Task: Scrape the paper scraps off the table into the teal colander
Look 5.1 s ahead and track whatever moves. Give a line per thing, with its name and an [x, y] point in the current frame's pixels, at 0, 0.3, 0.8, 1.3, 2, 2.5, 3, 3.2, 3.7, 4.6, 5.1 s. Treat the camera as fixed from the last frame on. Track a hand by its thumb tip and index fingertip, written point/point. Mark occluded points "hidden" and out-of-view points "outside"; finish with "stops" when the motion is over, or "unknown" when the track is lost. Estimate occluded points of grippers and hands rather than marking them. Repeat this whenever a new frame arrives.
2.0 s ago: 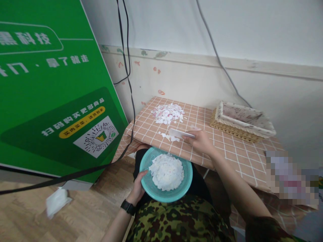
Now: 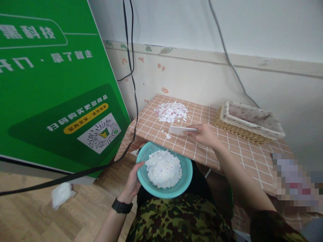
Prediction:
white scraper card: [182, 130] [180, 133] [181, 137] [180, 137] [173, 133] [170, 132] [170, 135] [172, 135] [173, 135] [175, 141] [178, 131]
right hand: [186, 133]/[184, 133] [184, 135]/[183, 134] [186, 139]/[185, 142] [184, 141]/[180, 139] [178, 136]/[174, 135] [174, 135]/[171, 135] [175, 139]/[171, 138] [176, 139]/[173, 139] [178, 138]/[175, 139] [180, 144]/[177, 145] [182, 133]/[181, 136]

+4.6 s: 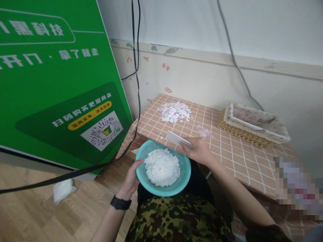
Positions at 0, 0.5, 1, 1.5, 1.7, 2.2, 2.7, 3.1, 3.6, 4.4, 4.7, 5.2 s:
white scraper card: [179, 141] [181, 131] [181, 129] [180, 131] [178, 132] [176, 134] [180, 131] [177, 139] [178, 138] [173, 135] [172, 134] [169, 142]
right hand: [184, 144]/[180, 145] [185, 133]/[184, 136] [185, 132]/[185, 135] [184, 133]/[184, 137] [182, 135]/[182, 138] [181, 136]/[180, 140] [184, 134]/[182, 136] [183, 142]/[180, 144] [183, 140]/[183, 144] [178, 138]/[177, 140] [177, 138]/[173, 137] [174, 145]/[167, 143]

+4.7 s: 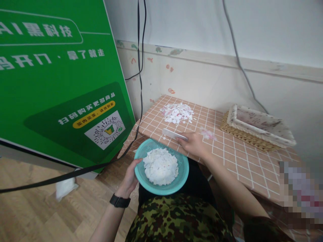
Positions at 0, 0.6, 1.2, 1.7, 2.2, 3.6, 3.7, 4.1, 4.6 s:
teal colander: [161, 167] [161, 167] [165, 171] [173, 178] [174, 173] stops
white scraper card: [175, 135] [172, 143] [159, 133] [185, 133] [191, 129] [184, 130] [186, 130] [186, 130] [183, 126]
left hand: [142, 160]/[146, 159] [143, 159]/[146, 159] [147, 163]/[150, 162] [154, 168]/[156, 169] [155, 164]/[158, 164] stops
right hand: [179, 139]/[175, 138] [176, 146]/[170, 144] [163, 142]/[157, 132] [189, 144]/[184, 132] [195, 131]/[193, 132] [188, 132]/[185, 133] [190, 131]/[188, 134] [190, 131]/[188, 133] [186, 128]/[184, 128]

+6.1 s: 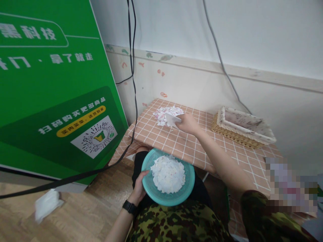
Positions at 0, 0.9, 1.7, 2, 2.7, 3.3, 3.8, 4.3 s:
white scraper card: [173, 120] [172, 122] [180, 129] [178, 125] [175, 124] [173, 126] [172, 127] [171, 129]
right hand: [179, 123]/[178, 124] [178, 123]/[179, 125] [184, 130]/[184, 132] [182, 127]/[181, 129] [179, 126]/[179, 128] [177, 128]/[177, 130] [176, 129]/[178, 132] [175, 131]/[174, 132]

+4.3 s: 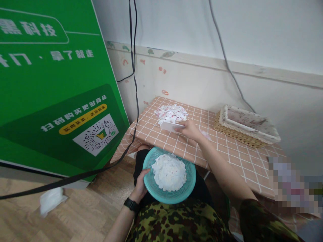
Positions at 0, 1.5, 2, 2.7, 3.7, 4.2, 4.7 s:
white scraper card: [172, 127] [181, 134] [213, 130] [188, 122] [187, 120] [187, 123] [188, 125]
right hand: [177, 129]/[176, 130] [188, 146]/[182, 137] [216, 132]/[214, 132] [191, 124]/[190, 125] [189, 121]/[189, 121] [190, 124]/[189, 126] [190, 126]/[190, 128]

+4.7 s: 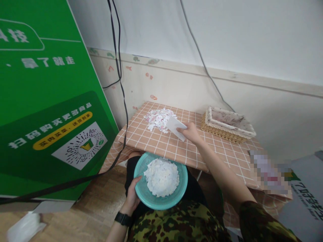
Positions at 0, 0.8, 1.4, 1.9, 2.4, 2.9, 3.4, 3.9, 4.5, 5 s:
teal colander: [160, 181] [160, 181] [161, 180] [160, 182] [155, 180] [156, 182] [160, 182] [163, 182] [170, 184] [172, 185]
white scraper card: [177, 128] [174, 131] [177, 139] [180, 138] [170, 138] [177, 124] [176, 128] [179, 132] [182, 131] [189, 134]
left hand: [142, 177]/[145, 175] [142, 177]/[146, 175] [142, 177]/[145, 175] [140, 178]/[144, 176] [134, 176]/[137, 174] [137, 178]/[140, 176] [139, 179]/[143, 178] [143, 177]/[147, 176] [148, 177]/[153, 176] [150, 178]/[155, 176]
right hand: [179, 129]/[179, 131] [178, 132]/[177, 133] [180, 140]/[183, 144] [182, 140]/[182, 141] [172, 140]/[173, 141] [178, 125]/[179, 126] [178, 129]/[178, 128] [183, 132]/[183, 131] [186, 132]/[185, 132] [190, 135]/[190, 133]

